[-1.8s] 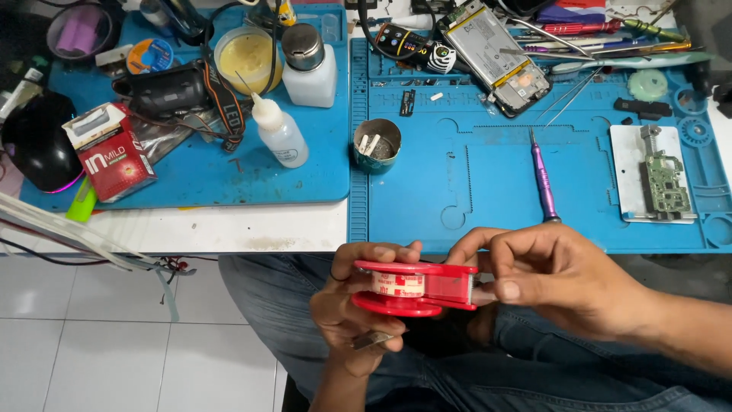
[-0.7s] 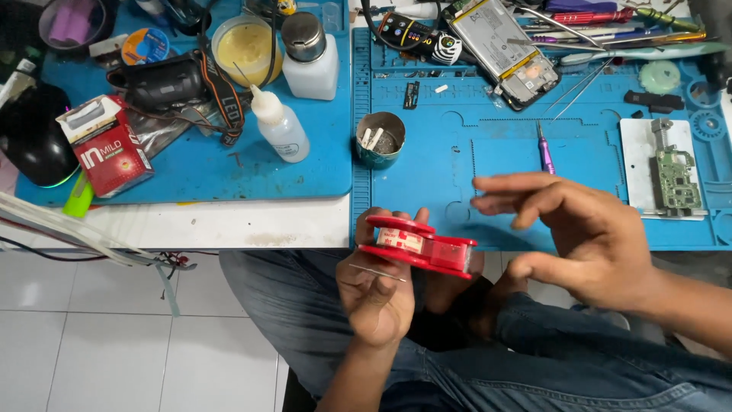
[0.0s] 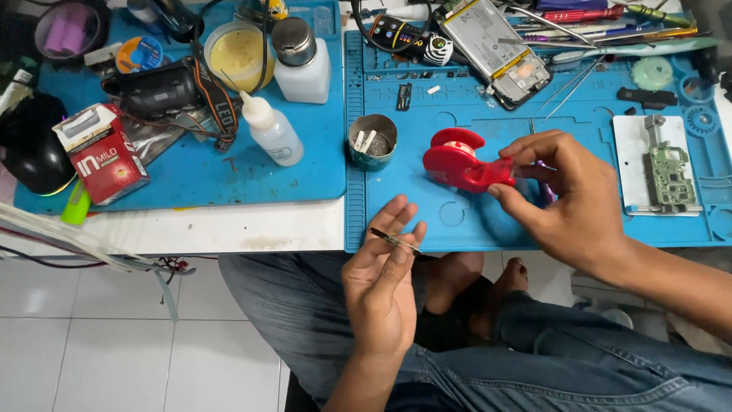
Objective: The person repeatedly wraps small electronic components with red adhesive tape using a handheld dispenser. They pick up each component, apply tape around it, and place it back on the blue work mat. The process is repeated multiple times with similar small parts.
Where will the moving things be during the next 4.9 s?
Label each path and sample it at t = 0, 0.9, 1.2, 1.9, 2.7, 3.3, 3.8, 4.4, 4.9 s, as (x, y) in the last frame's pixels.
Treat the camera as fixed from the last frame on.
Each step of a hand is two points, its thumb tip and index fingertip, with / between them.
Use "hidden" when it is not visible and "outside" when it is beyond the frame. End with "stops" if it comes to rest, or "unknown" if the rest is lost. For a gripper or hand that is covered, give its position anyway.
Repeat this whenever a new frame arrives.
small flat metallic electronic component: (395, 240) (459, 262) (472, 281) (466, 236) (489, 253) (512, 299) (522, 306) (510, 279) (510, 293)
left hand: (405, 246)/(413, 247) (467, 273)/(482, 268) (474, 279)/(475, 271) (454, 244)/(458, 234) (477, 262)/(480, 252) (494, 303)/(494, 296) (501, 304)/(503, 309) (477, 290)/(489, 299) (520, 323)/(499, 291)
right hand: (492, 187)/(521, 165) (486, 269)/(508, 246) (491, 283)/(502, 268) (499, 258)/(492, 264) (498, 260)/(511, 267) (518, 312)/(528, 308) (523, 321)/(535, 320) (515, 299)/(507, 290) (512, 308)/(517, 297)

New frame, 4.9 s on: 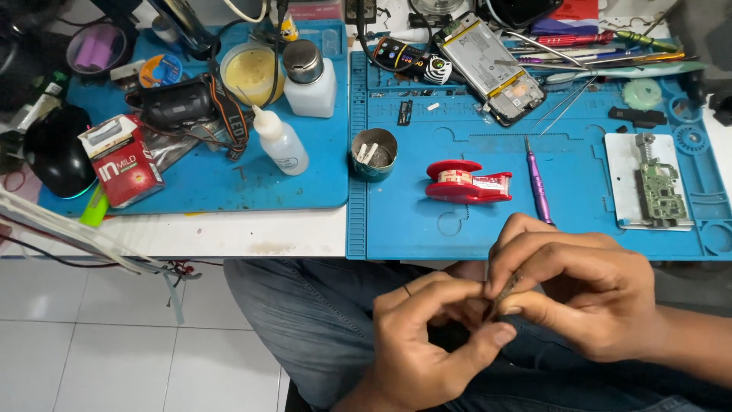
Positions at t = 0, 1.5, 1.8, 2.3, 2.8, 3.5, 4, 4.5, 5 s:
small flat metallic electronic component: (501, 296) (518, 313) (507, 302) (519, 305) (509, 313) (525, 311) (512, 293) (511, 290) (497, 283)
left hand: (511, 325)/(492, 295) (508, 335)/(516, 354) (498, 323)/(499, 332) (500, 322)/(510, 343) (486, 334)/(490, 349) (501, 332)/(521, 348) (490, 314)/(496, 347) (491, 308)/(499, 338) (484, 297)/(489, 316)
right hand: (503, 309)/(508, 300) (525, 328)/(530, 321) (508, 316)/(518, 304) (523, 319)/(544, 302) (557, 305)/(505, 266) (519, 323)/(497, 318) (507, 308)/(494, 308) (514, 296)/(491, 303) (514, 284)/(488, 264)

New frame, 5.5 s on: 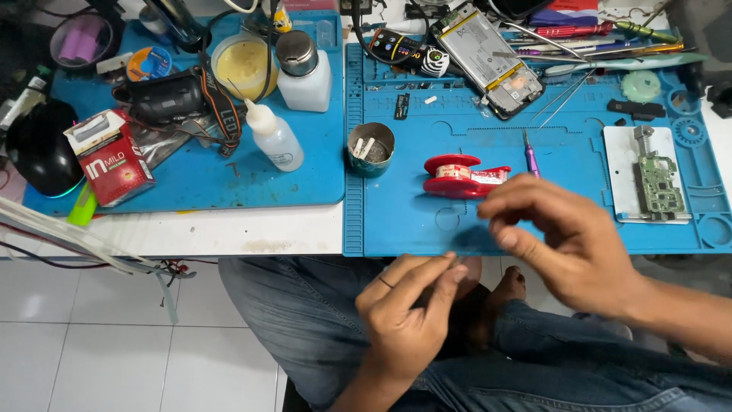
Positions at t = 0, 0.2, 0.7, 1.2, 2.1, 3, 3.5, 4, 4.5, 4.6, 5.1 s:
red tape dispenser: (465, 179) (465, 179) (444, 235) (455, 287) (430, 288) (424, 251) (471, 164) stops
small flat metallic electronic component: (457, 262) (437, 240) (461, 274) (470, 334) (441, 339) (428, 296) (433, 247) (448, 250) (469, 264) (472, 266) (477, 265)
left hand: (458, 269)/(454, 257) (434, 246)/(429, 235) (453, 277)/(456, 262) (462, 329)/(455, 304) (440, 324)/(417, 284) (427, 294)/(431, 279) (438, 256)/(437, 242) (455, 263)/(452, 250) (466, 270)/(450, 264) (467, 270)/(457, 263) (483, 276)/(469, 257)
right hand: (498, 233)/(480, 215) (487, 218)/(496, 148) (473, 262)/(465, 228) (495, 276)/(509, 294) (504, 283)/(519, 284) (493, 299)/(495, 221) (499, 178)/(525, 153) (531, 265)/(516, 263) (495, 292)/(483, 209) (491, 282)/(482, 215) (489, 279)/(480, 227)

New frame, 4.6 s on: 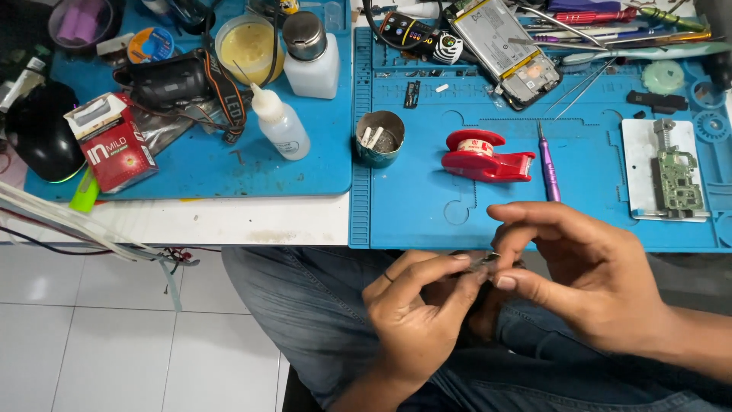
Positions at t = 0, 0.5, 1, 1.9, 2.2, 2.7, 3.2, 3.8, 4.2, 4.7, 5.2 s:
small flat metallic electronic component: (483, 263) (488, 262) (489, 270) (501, 304) (498, 311) (492, 291) (515, 320) (513, 307) (535, 328) (520, 313) (520, 319)
left hand: (477, 266)/(467, 259) (493, 273)/(480, 253) (490, 281)/(487, 266) (490, 312)/(485, 299) (493, 310)/(486, 297) (490, 296)/(486, 288) (492, 323)/(501, 328) (499, 321)/(502, 332) (503, 341)/(519, 359) (509, 327)/(521, 343) (504, 334)/(520, 351)
right hand: (502, 280)/(495, 210) (500, 276)/(492, 223) (500, 273)/(487, 232) (513, 300)/(496, 297) (526, 315)/(489, 309) (510, 292)/(498, 286) (524, 318)/(503, 316) (523, 318)/(497, 292) (543, 343)/(531, 334) (529, 320)/(509, 312) (559, 275)/(511, 264)

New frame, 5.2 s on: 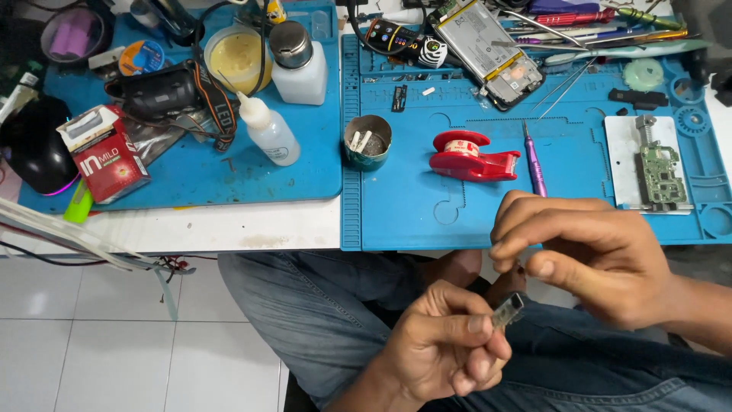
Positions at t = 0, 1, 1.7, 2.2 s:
small flat metallic electronic component: (506, 311) (513, 312) (512, 303) (468, 281)
left hand: (490, 326)/(505, 342) (492, 332)/(511, 351) (493, 325)/(510, 342) (466, 301)/(482, 306)
right hand: (535, 264)/(491, 256) (536, 328)/(498, 301) (551, 323)/(496, 291) (512, 273)/(460, 213)

